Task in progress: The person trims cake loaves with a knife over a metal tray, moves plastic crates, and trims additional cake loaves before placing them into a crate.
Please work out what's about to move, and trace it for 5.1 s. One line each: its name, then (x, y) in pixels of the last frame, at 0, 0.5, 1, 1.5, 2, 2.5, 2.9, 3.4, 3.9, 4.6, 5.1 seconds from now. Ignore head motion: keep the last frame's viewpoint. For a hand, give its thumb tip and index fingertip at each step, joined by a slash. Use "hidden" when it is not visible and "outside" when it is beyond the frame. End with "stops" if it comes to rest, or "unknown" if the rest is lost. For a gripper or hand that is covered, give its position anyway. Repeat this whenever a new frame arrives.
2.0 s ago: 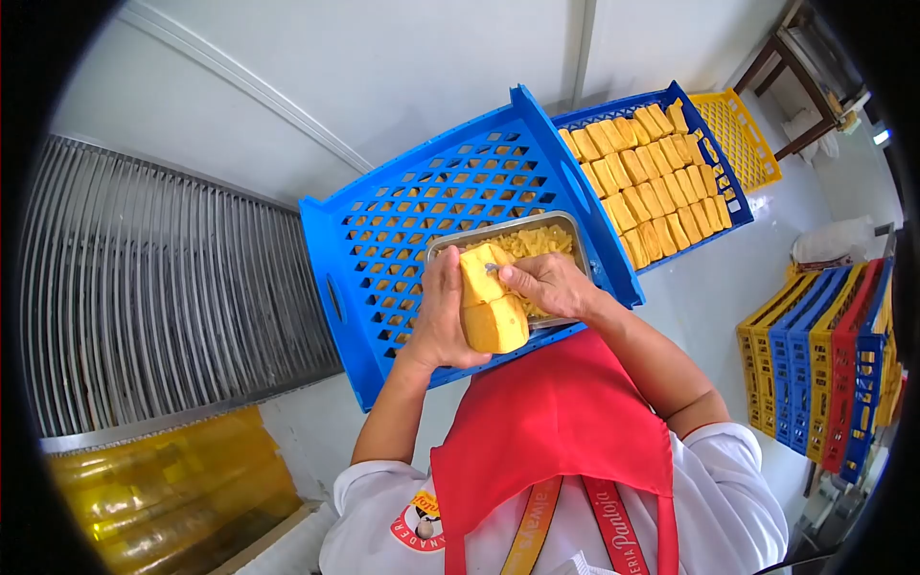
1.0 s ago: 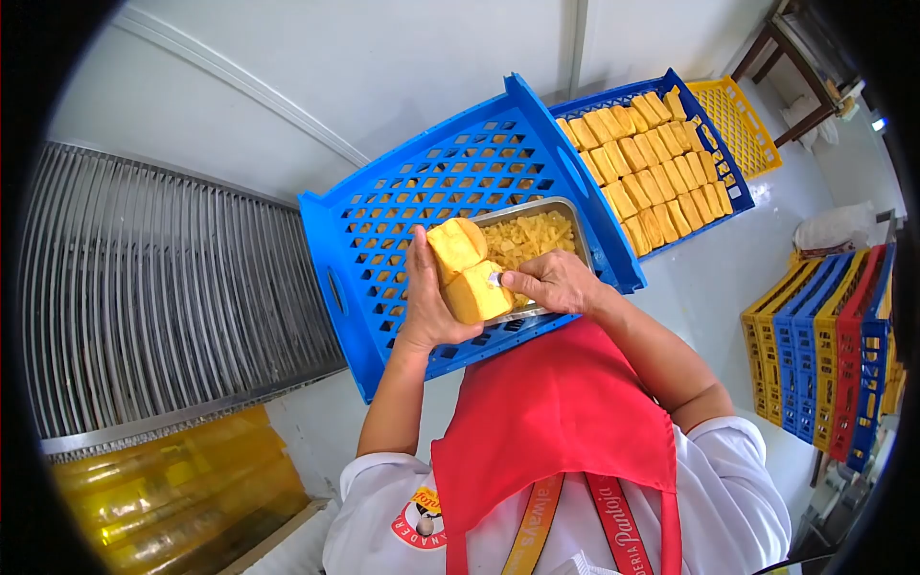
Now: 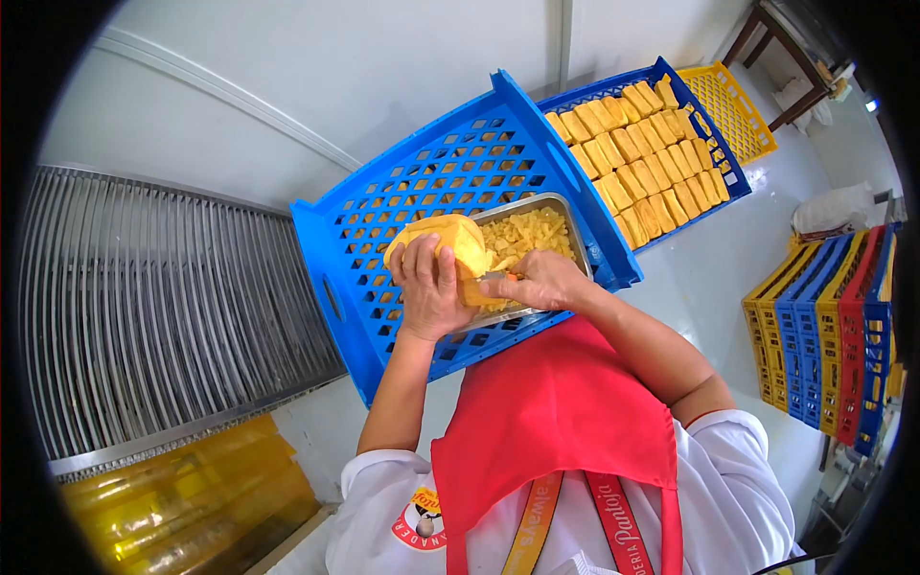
orange-handled knife: (503, 276) (499, 259) (502, 265) (513, 269) (510, 264) (524, 265) (543, 248) stops
pair of yellow cake loaves: (443, 241) (433, 261) (441, 277) (434, 273) (440, 271) (416, 256) (441, 275) (648, 181) (797, 87) (812, 103) (767, 125)
pair of yellow cake loaves: (477, 285) (472, 291) (488, 295) (475, 284) (477, 282) (463, 261) (425, 288) (515, 235) (677, 177) (700, 196) (690, 214)
left hand: (482, 283)/(448, 243) (425, 244)/(443, 227) (443, 239)/(474, 234) (423, 227)/(455, 225) (426, 218)/(460, 218) (399, 220)/(436, 210) (406, 263)/(428, 224) (505, 224)/(518, 184) (676, 166)/(673, 164) (692, 171)/(686, 178) (699, 210)/(676, 207)
right hand: (483, 292)/(531, 296) (506, 262)/(523, 269) (494, 277)/(515, 264) (498, 288)/(526, 269) (499, 283)/(521, 264) (515, 295)/(533, 271) (489, 266)/(490, 226) (568, 235)/(546, 168) (709, 182)/(676, 151) (740, 187)/(699, 174) (726, 185)/(735, 176)

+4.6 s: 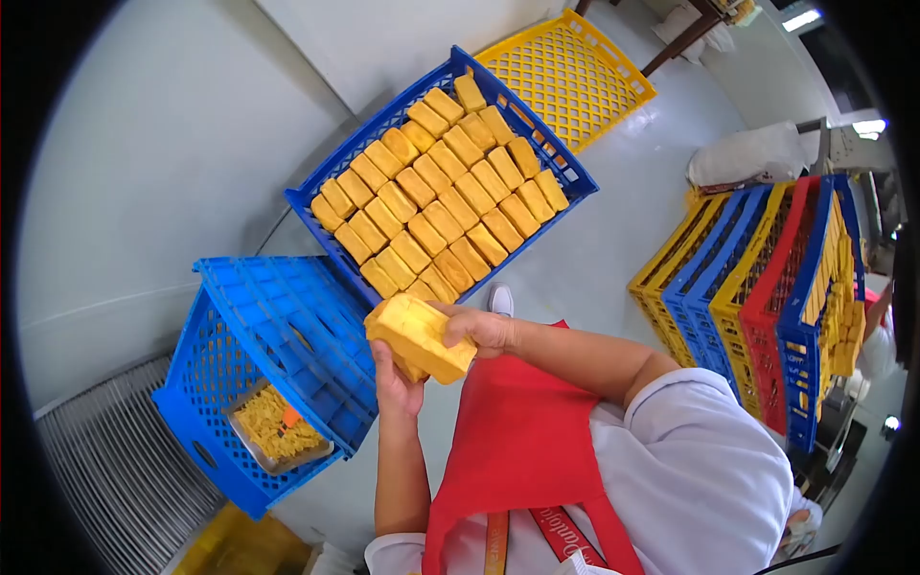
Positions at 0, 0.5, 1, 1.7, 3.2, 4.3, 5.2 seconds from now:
metal tray of cake trimmings: (277, 427) (277, 427) (277, 427) (277, 427) (277, 427) (264, 422) (321, 265)
empty light-blue plastic crate: (234, 391) (234, 391) (234, 391) (234, 391) (234, 391) (234, 391) (241, 429)
pair of yellow cake loaves: (425, 335) (558, 147) (564, 136) (517, 116) (457, 135) hidden hidden
pair of yellow cake loaves: (400, 354) (452, 309) (510, 278) (492, 283) hidden hidden hidden
left hand: (368, 342)/(393, 316) (462, 304)/(439, 299) (517, 270)/(497, 273) (497, 276)/(480, 280) (454, 330)/(416, 306) (369, 482)/(333, 474) (303, 481)/(306, 494)
right hand: (442, 345)/(404, 312) (544, 208)/(562, 185) (567, 185)/(572, 177) (523, 154)/(521, 142) (471, 223)/(471, 219) (264, 376)/(262, 371) (404, 199)/(393, 197)

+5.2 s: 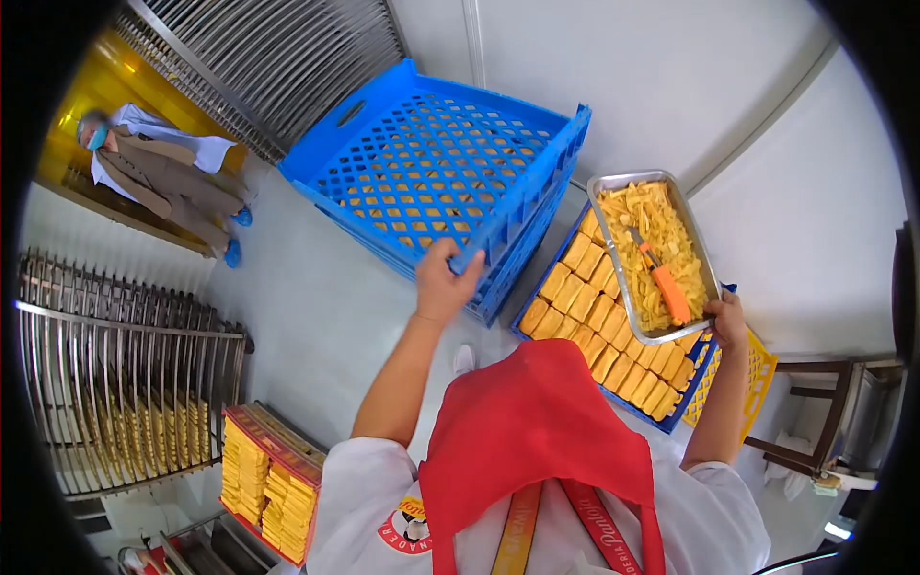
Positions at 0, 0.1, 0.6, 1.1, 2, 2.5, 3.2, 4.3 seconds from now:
metal tray of cake trimmings: (654, 256) (645, 266) (495, 243) (483, 238) (462, 230) (462, 230) (462, 230) hidden
empty light-blue plastic crate: (434, 170) (429, 159) (431, 134) (422, 147) (417, 149) (355, 199) (324, 294) (254, 193)
left hand: (481, 255)/(457, 258) (464, 221)/(438, 228) (429, 156)/(412, 173) (436, 181)/(413, 189) (376, 206)/(353, 222) (282, 302)/(279, 333) (278, 350)/(285, 358) (233, 197)/(241, 200)
right hand: (705, 305)/(701, 297) (696, 310)/(693, 303) (550, 247)/(547, 246) (486, 213)/(486, 213) (447, 119)/(501, 93) (296, 153)/(333, 83) (258, 291)/(252, 252) (215, 186)/(209, 172)

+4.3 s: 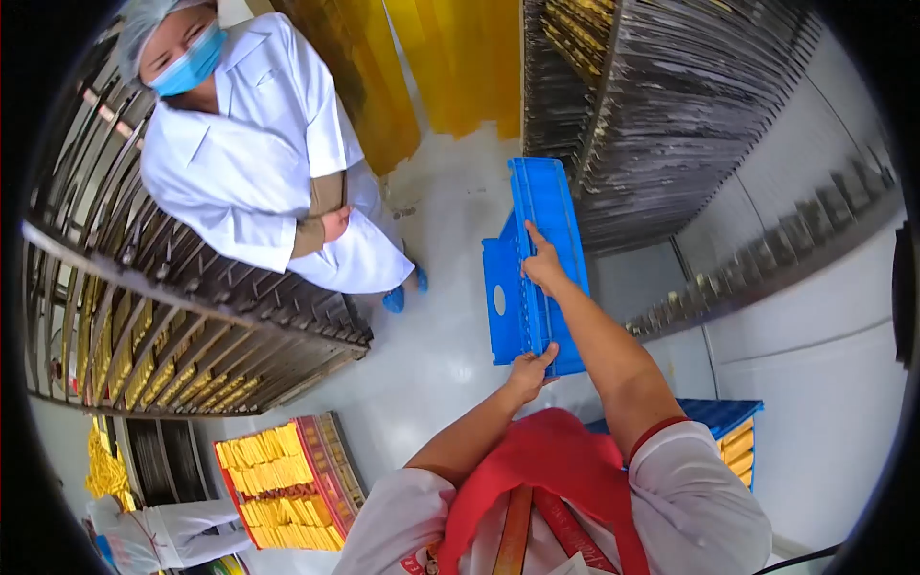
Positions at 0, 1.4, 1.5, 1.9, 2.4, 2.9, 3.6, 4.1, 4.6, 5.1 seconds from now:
empty light-blue plastic crate: (535, 273) (422, 46) (418, 40) (408, 27) (374, 4) (372, 21) (378, 36) (377, 39) (363, 35) hidden
left hand: (555, 344)/(557, 350) (373, 5)/(358, 10) (354, 10)/(337, 18) (306, 26)/(287, 36) (356, 52)/(355, 59) (389, 44)/(397, 49) (408, 45)/(411, 48) (420, 14)/(421, 22) (448, 15)/(453, 24) (396, 14)/(406, 14)
right hand: (528, 268)/(527, 223) (404, 39)/(396, 36) (403, 33)/(396, 30) (413, 11)/(420, 8) outside outside (387, 23)/(385, 25) (407, 19)/(401, 22) (408, 45)/(408, 49) (388, 3)/(401, 11)

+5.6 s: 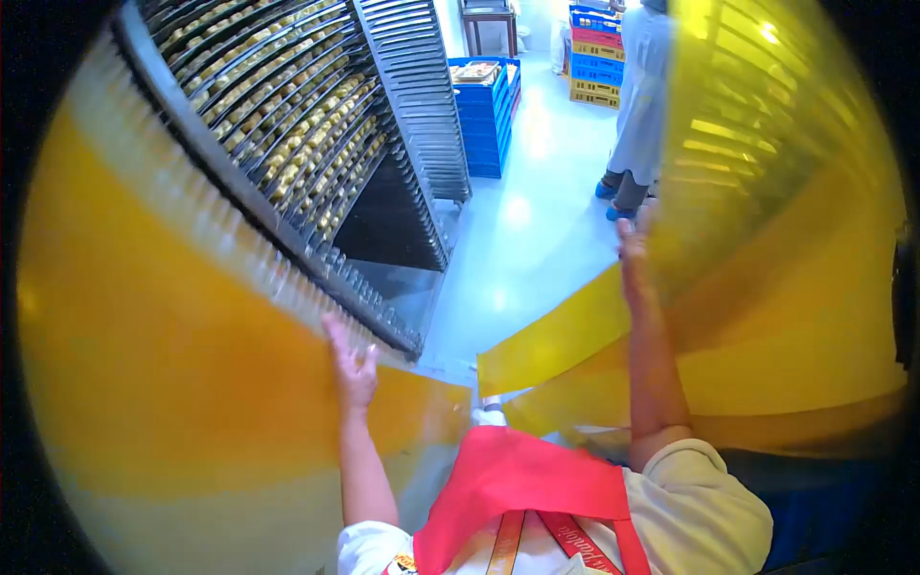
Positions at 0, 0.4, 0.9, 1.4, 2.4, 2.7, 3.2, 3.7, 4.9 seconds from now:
orange-handled knife: hidden hidden hidden (479, 70) (479, 70) (479, 70) (481, 70) (479, 73) (475, 50)
pair of yellow cake loaves: hidden hidden hidden hidden (471, 86) (471, 86) (474, 85) (471, 87) (481, 45)
left hand: (371, 352)/(325, 317) (362, 352)/(339, 325) (449, 299)/(444, 304) (499, 112)/(493, 113) (477, 82)/(462, 88) (478, 82)/(458, 88) (479, 83)/(464, 87) (475, 85)/(460, 88) (492, 47)/(469, 45)
right hand: (619, 222)/(641, 205) (622, 244)/(630, 241) (603, 226)/(606, 228) (540, 130)/(539, 134) (493, 59)/(489, 59) (482, 64)/(478, 67) (488, 65)/(482, 66) (485, 69)/(481, 69) (476, 44)/(480, 49)

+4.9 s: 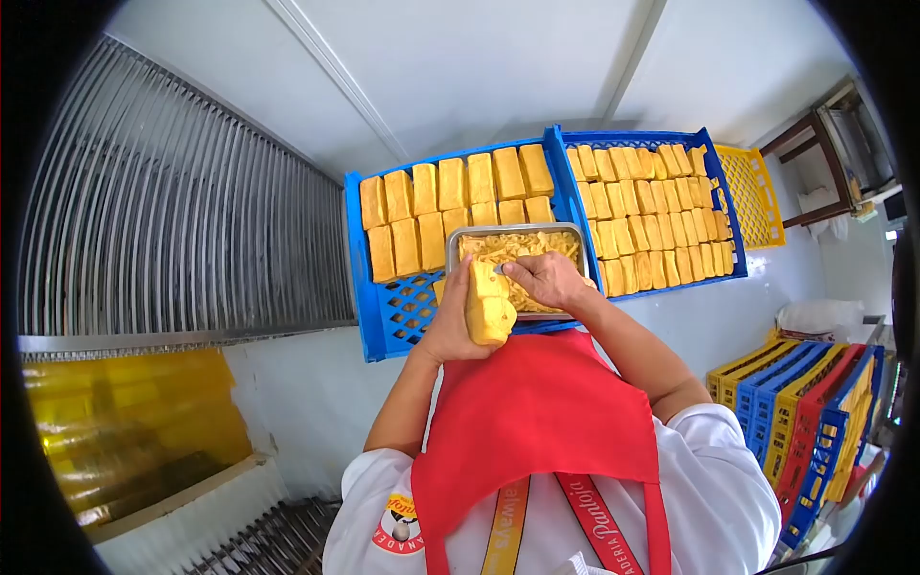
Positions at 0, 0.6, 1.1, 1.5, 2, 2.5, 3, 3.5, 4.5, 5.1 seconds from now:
orange-handled knife: (502, 269) (504, 265) (520, 255) (510, 270) (525, 257) (502, 270) (510, 280) (518, 272) (558, 291) (560, 301)
pair of yellow cake loaves: (487, 302) (494, 294) (481, 271) (486, 264) (472, 271) (485, 275) (481, 265) (476, 258) (404, 314) (411, 313)
left hand: (497, 344)/(468, 255) (499, 337)/(479, 245) (491, 310)/(460, 230) (499, 298)/(463, 224) (470, 255)/(483, 249) (473, 240)/(502, 259) (466, 230)/(496, 248) (453, 225)/(485, 237) (430, 312)/(388, 288) (420, 249)/(366, 235)
right hand: (506, 270)/(521, 279) (508, 263)/(519, 273) (522, 256)/(529, 270) (513, 270)/(526, 281) (528, 262)/(541, 270) (499, 277)/(514, 273) (506, 294)/(528, 288) (507, 284)/(525, 275) (542, 300)/(555, 293) (556, 304)/(569, 309)

